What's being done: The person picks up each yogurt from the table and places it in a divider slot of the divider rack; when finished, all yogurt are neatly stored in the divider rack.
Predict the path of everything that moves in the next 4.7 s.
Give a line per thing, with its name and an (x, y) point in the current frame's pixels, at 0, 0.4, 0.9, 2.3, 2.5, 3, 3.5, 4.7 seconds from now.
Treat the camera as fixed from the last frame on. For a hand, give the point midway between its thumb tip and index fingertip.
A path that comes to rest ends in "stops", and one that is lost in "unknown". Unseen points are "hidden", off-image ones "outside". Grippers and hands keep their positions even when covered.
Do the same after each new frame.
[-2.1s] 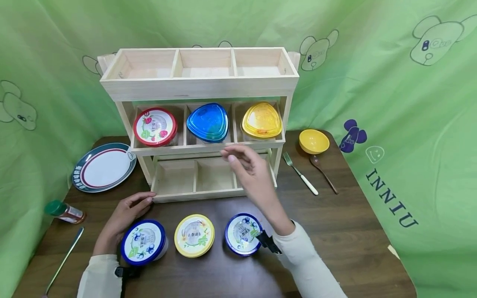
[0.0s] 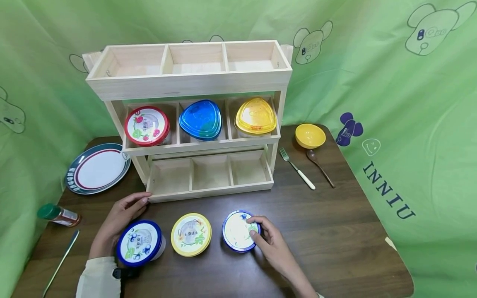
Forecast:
blue-lidded blueberry yogurt cup: (241, 232) (247, 230) (273, 211) (270, 171) (263, 169) (251, 165) (245, 167) (252, 166)
right hand: (251, 229) (258, 226) (288, 208) (287, 169) (279, 166) (266, 163) (262, 165) (250, 190)

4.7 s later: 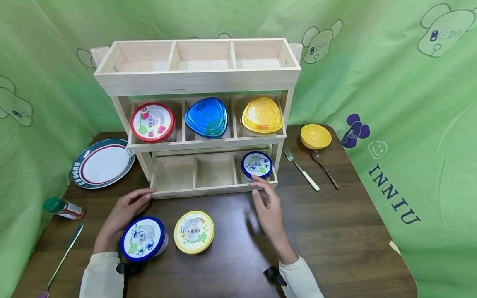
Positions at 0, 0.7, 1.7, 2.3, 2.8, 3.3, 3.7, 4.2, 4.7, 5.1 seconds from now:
yellow-lidded yogurt cup: (194, 232) (194, 232) (200, 231) (225, 217) (241, 200) (239, 188) (230, 179) (220, 171) (216, 169) (213, 170)
right hand: (254, 190) (216, 215) (210, 226) (237, 214) (254, 199) (252, 185) (243, 176) (231, 169) (227, 167) (223, 168)

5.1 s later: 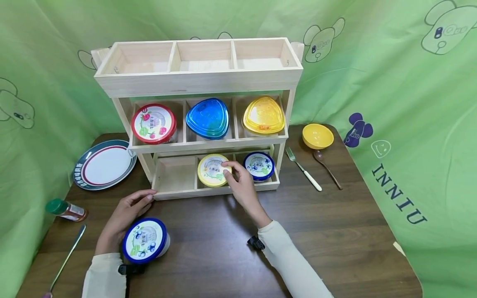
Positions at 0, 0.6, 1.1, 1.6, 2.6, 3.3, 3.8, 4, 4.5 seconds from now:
blue-lidded blueberry yogurt cup: (145, 241) (145, 241) (145, 241) (145, 241) (144, 242) (153, 242) (180, 234) (188, 230) (203, 214)
right hand: (225, 169) (238, 171) (223, 188) (185, 210) (154, 242) (164, 237) (192, 227) (200, 222) (216, 209)

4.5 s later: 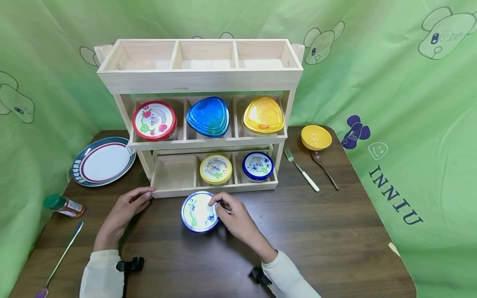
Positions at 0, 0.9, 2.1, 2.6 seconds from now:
blue-lidded blueberry yogurt cup: (201, 212) (201, 176) (173, 169) (169, 165)
right hand: (215, 207) (214, 177) (183, 170) (185, 177)

